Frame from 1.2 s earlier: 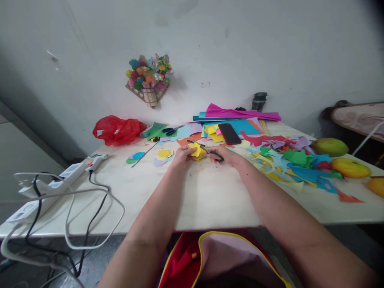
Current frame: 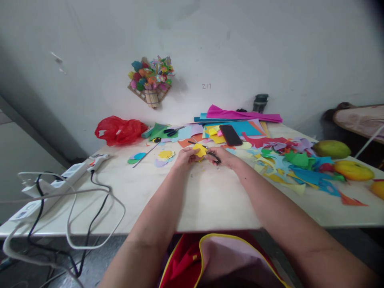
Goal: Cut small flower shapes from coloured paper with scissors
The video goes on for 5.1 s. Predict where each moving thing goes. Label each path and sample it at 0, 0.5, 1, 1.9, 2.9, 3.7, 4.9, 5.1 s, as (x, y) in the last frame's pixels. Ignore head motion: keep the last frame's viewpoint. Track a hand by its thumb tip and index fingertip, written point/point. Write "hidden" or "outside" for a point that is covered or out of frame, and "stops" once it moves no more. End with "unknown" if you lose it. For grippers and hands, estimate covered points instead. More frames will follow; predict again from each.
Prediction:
black-handled scissors: (211, 153) (213, 149) (213, 145) (211, 150) (208, 154) (208, 154) (208, 154) (213, 148)
left hand: (200, 149)/(196, 152) (203, 152)/(197, 154) (206, 156)/(201, 155) (201, 149)/(199, 150) (199, 149)/(196, 151) (199, 150)/(194, 153) (198, 149)/(195, 150) (200, 151)/(198, 151)
right hand: (201, 158)/(206, 156) (205, 154)/(208, 152) (207, 153)/(210, 146) (204, 154)/(207, 152) (200, 158)/(204, 158) (200, 157)/(203, 158) (200, 158)/(203, 157) (204, 154)/(207, 151)

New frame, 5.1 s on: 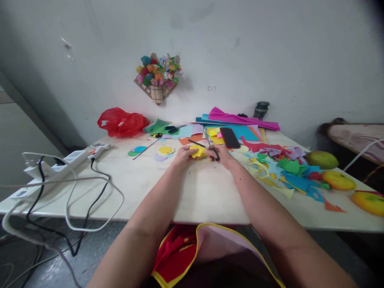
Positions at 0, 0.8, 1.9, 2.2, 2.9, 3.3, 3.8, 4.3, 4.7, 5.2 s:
right hand: (203, 153)/(207, 150) (204, 153)/(207, 147) (200, 157)/(205, 158) stops

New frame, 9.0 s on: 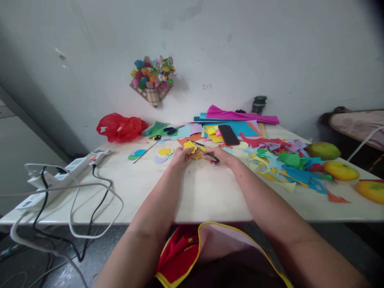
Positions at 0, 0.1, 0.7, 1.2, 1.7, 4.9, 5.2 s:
black-handled scissors: (208, 153) (208, 153) (208, 151) (210, 146) (210, 144) (212, 149) (212, 149)
yellow paper flower: (190, 146) (190, 146) (193, 147) (198, 150) stops
left hand: (195, 148)/(194, 147) (196, 148)/(194, 147) (198, 150)/(196, 150) (202, 154)/(200, 155) (204, 158)/(202, 158) (168, 156)/(164, 150) (163, 162)/(169, 153)

